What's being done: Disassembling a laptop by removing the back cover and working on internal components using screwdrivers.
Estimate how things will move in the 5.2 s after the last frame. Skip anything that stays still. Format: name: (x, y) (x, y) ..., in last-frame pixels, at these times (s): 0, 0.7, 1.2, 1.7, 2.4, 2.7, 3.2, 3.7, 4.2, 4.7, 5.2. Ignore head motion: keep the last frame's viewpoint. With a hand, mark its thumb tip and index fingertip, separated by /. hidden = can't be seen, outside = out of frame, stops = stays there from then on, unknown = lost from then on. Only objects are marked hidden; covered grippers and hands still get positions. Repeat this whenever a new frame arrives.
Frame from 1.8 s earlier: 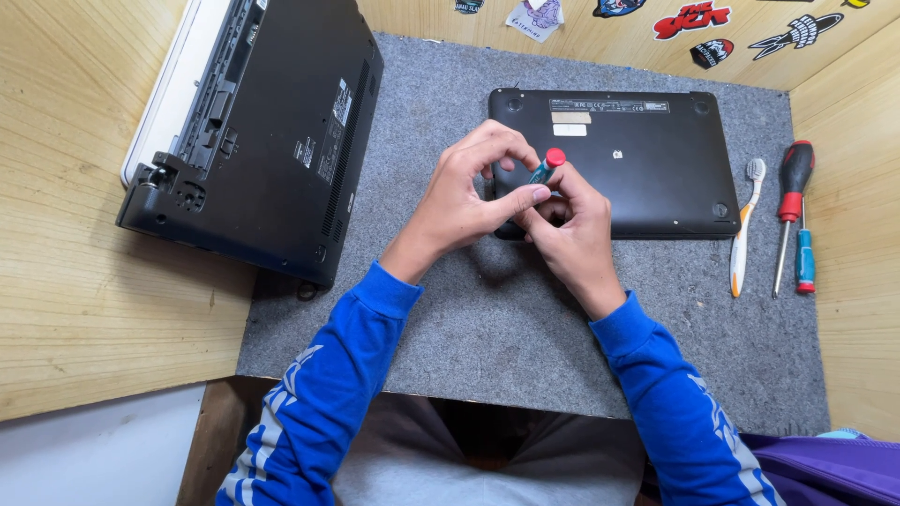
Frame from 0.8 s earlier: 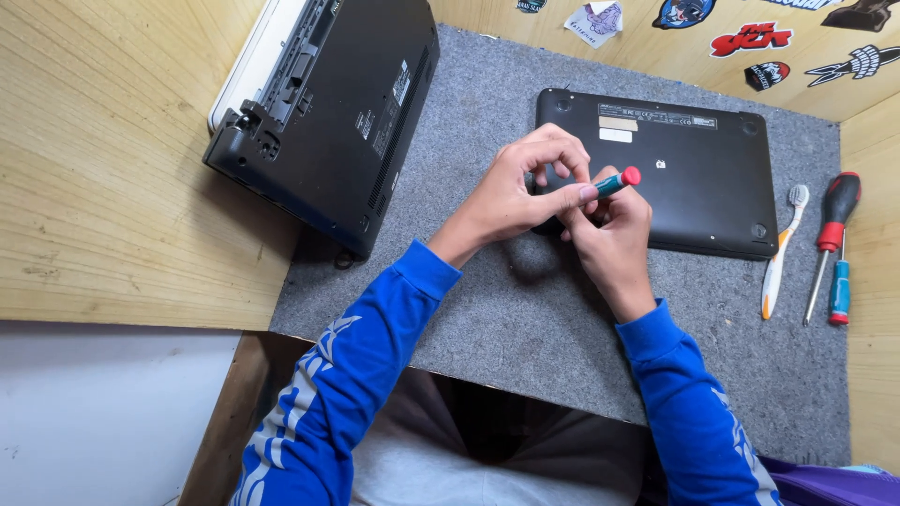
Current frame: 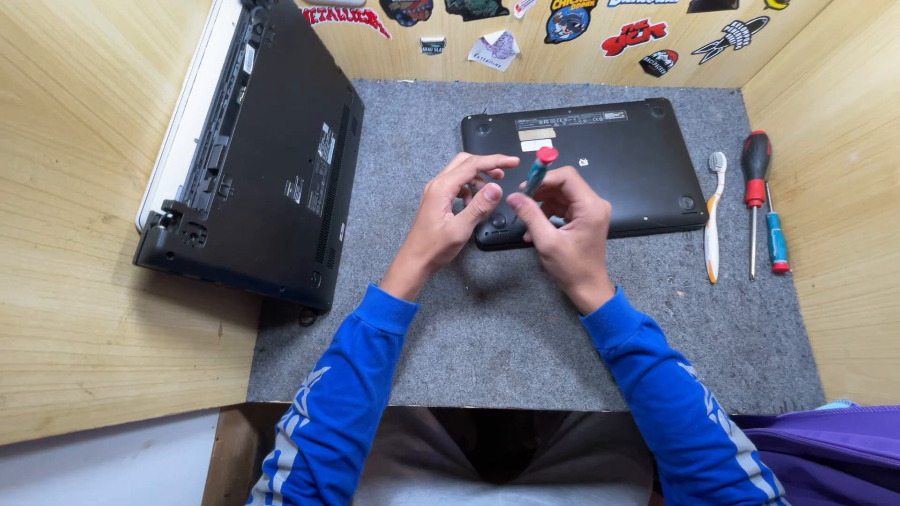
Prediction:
slim black laptop: (584, 170) (578, 171) (578, 171) (585, 171) (578, 171) (548, 189) (549, 212) (517, 252) stops
teal precision screwdriver with red cap: (536, 174) (692, 125) (648, 133) (755, 134) (676, 150) (674, 146) (675, 133) (616, 142) (680, 128) (677, 129) (640, 137)
left hand: (501, 184)/(513, 158) (500, 264)/(511, 186) (503, 226)/(506, 202) (517, 216)/(501, 217) (475, 170)/(468, 187) (464, 164)/(459, 180) (441, 160)/(436, 187) (461, 168)/(455, 190) (500, 174)/(488, 196) (618, 188)/(605, 190) (592, 179)/(601, 181)
right hand: (510, 195)/(524, 188) (669, 136)/(673, 159) (637, 150)/(642, 147) (735, 145)/(748, 155) (678, 161)/(689, 163) (666, 163)/(656, 174) (676, 144)/(657, 153) (618, 153)/(605, 162) (663, 136)/(662, 129) (662, 142)/(661, 139) (617, 156)/(617, 150)

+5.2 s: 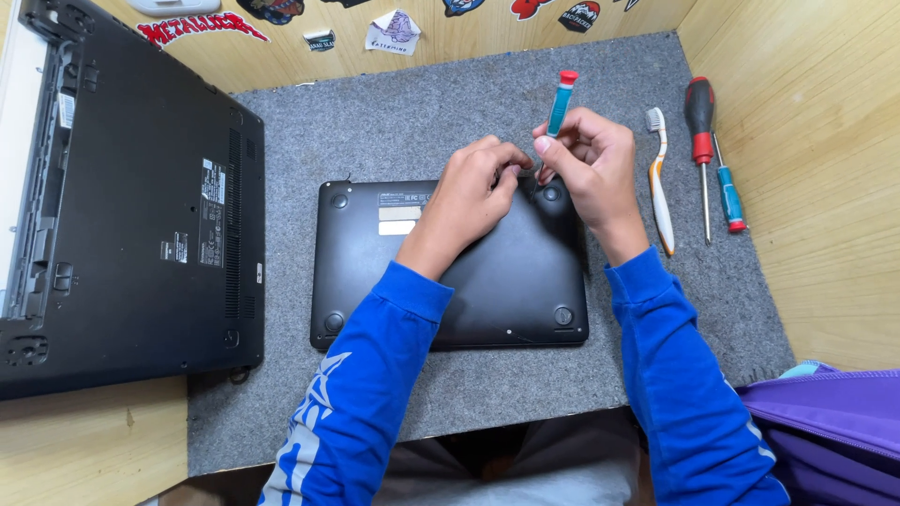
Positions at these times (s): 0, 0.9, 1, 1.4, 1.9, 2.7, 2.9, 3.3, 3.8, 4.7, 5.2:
teal precision screwdriver with red cap: (557, 114) (576, 105) (581, 102) (580, 105) (586, 105) (593, 108) (600, 107) (597, 111) (609, 105) (582, 117) (572, 131)
left hand: (517, 168)/(527, 169) (516, 178)/(536, 176) (513, 177)/(541, 174) (519, 182)/(540, 177) (535, 184)/(531, 175) (522, 168)/(530, 164) (520, 159)/(528, 156) (516, 149)/(526, 146) (521, 174)/(532, 159) (522, 178)/(525, 179) (522, 180)/(526, 178)
right hand: (536, 139)/(537, 132) (558, 119)/(556, 120) (560, 115)/(562, 123) (561, 118)/(561, 122) (566, 118)/(562, 116) (569, 119)/(567, 112) (573, 117)/(570, 110) (571, 117)/(567, 112) (584, 115)/(583, 111) (561, 136)/(556, 130) (550, 149)/(553, 142)

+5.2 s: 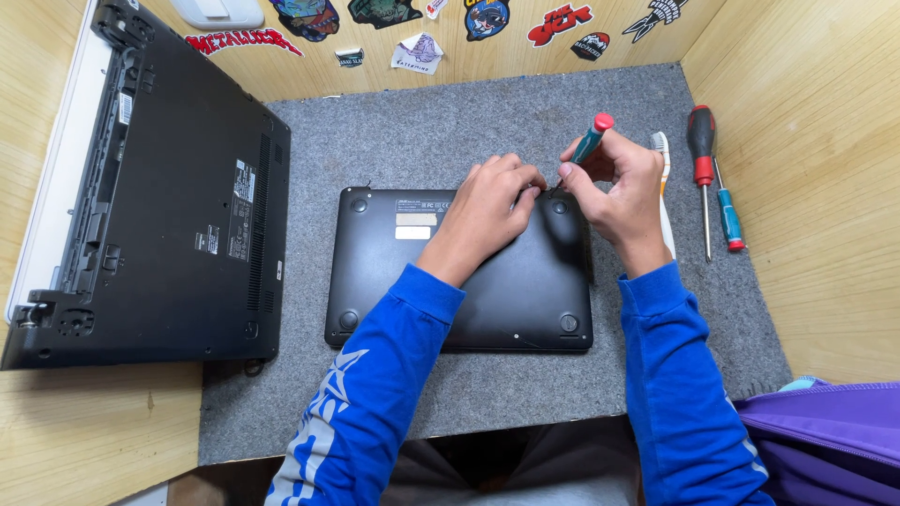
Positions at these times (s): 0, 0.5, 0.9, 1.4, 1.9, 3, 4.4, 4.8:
teal precision screwdriver with red cap: (584, 148) (576, 148) (571, 145) (585, 143) (580, 142) (587, 141) (619, 128) (625, 126)
left hand: (535, 192)/(538, 190) (535, 192)/(538, 191) (549, 190)/(547, 185) (564, 191)/(550, 186) (558, 188)/(561, 182) (553, 190)/(558, 191) (546, 195)/(559, 187) (550, 197)/(563, 179)
right hand: (563, 163)/(565, 158) (555, 163)/(573, 163) (544, 162)/(570, 158) (557, 148)/(598, 128) (554, 149)/(576, 129) (564, 155)/(571, 140) (596, 134)/(605, 127) (601, 131)/(608, 124)

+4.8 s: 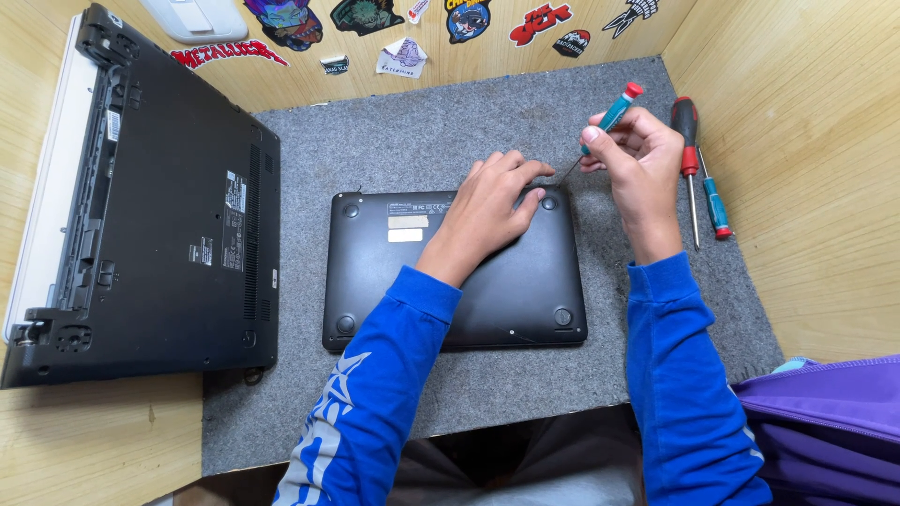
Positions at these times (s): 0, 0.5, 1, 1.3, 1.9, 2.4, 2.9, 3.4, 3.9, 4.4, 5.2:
teal precision screwdriver with red cap: (607, 121) (634, 120) (663, 176) (663, 176) (663, 176) hidden hidden hidden hidden hidden hidden
large red and black screwdriver: (689, 160) (689, 160) (689, 160) (700, 158) (685, 156) (660, 141) (641, 148) (636, 148) (644, 145) (633, 150) (639, 156)
left hand: (540, 194)/(552, 175) (546, 183)/(552, 182) (536, 172)/(549, 174) (528, 158)/(543, 170) (527, 162)/(540, 156) (522, 177)/(525, 167) (484, 167)/(500, 149) (493, 167)/(501, 147) (505, 167)/(501, 147) (499, 169)/(501, 144) (499, 162)/(499, 159)
right hand: (586, 127)/(593, 120) (599, 123)/(600, 117) (648, 128)/(653, 129) (673, 178)/(695, 144) (674, 116)/(686, 125) (635, 120)/(645, 124) (625, 129)/(622, 133) (609, 129)/(622, 129) (625, 125)/(633, 124) (603, 132)/(619, 129) (608, 133)/(627, 134)

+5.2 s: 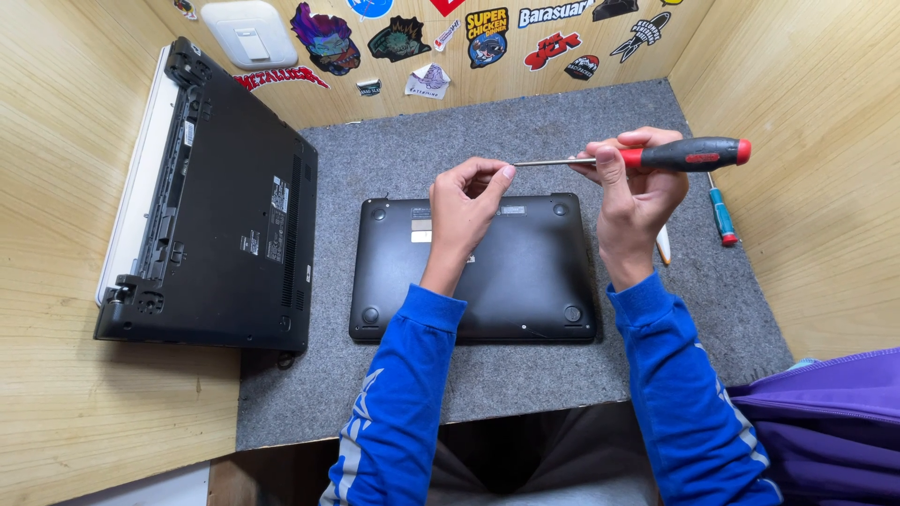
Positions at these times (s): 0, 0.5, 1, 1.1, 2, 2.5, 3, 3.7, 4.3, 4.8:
large red and black screwdriver: (633, 157) (639, 155) (636, 155) (634, 156) (652, 144) (630, 151) (647, 150) (636, 148) (611, 113) (578, 114)
left hand: (511, 169)/(511, 167) (504, 166)/(516, 164) (504, 167)/(516, 168) (503, 168)/(514, 168) (532, 210)/(541, 199) (532, 211)/(537, 207) (558, 216)/(541, 210) (564, 216)/(543, 206) (587, 166)/(589, 169) (570, 159)/(570, 165)
right hand: (605, 138)/(623, 140) (617, 137)/(627, 140) (612, 138)/(624, 139) (609, 138)/(622, 141) (623, 124)/(639, 127) (603, 133)/(620, 133) (620, 130)/(636, 133) (608, 133)/(621, 142) (594, 116)/(606, 79) (554, 119)/(583, 82)

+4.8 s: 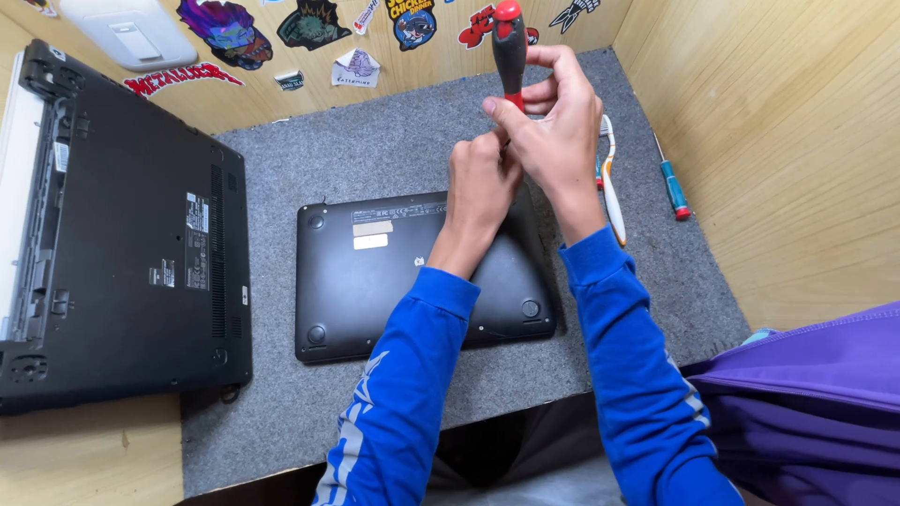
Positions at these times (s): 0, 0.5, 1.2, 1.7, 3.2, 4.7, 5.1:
slim black laptop: (423, 271) (423, 271) (423, 271) (423, 271) (418, 235) (346, 158) (346, 158)
large red and black screwdriver: (513, 100) (563, 104) (547, 107) (616, 84) (626, 157) hidden hidden
thick black laptop with open battery bay: (129, 239) (129, 239) (129, 239) (129, 239) (129, 239) (129, 239) (160, 245)
white laptop: (17, 190) (17, 190) (17, 190) (17, 190) (17, 190) (92, 241) (99, 298)
left hand: (515, 147)/(516, 153) (540, 147)/(547, 140) (523, 155)/(533, 158) (523, 178)/(529, 167) (333, 217)/(265, 186) (235, 406)/(208, 395) (199, 394)/(192, 383)
right hand: (490, 106)/(517, 63) (531, 90)/(575, 109) (518, 111)/(563, 113) (593, 75)/(621, 94) (483, 233)/(515, 186) (148, 473)/(106, 338) (194, 407)/(169, 307)

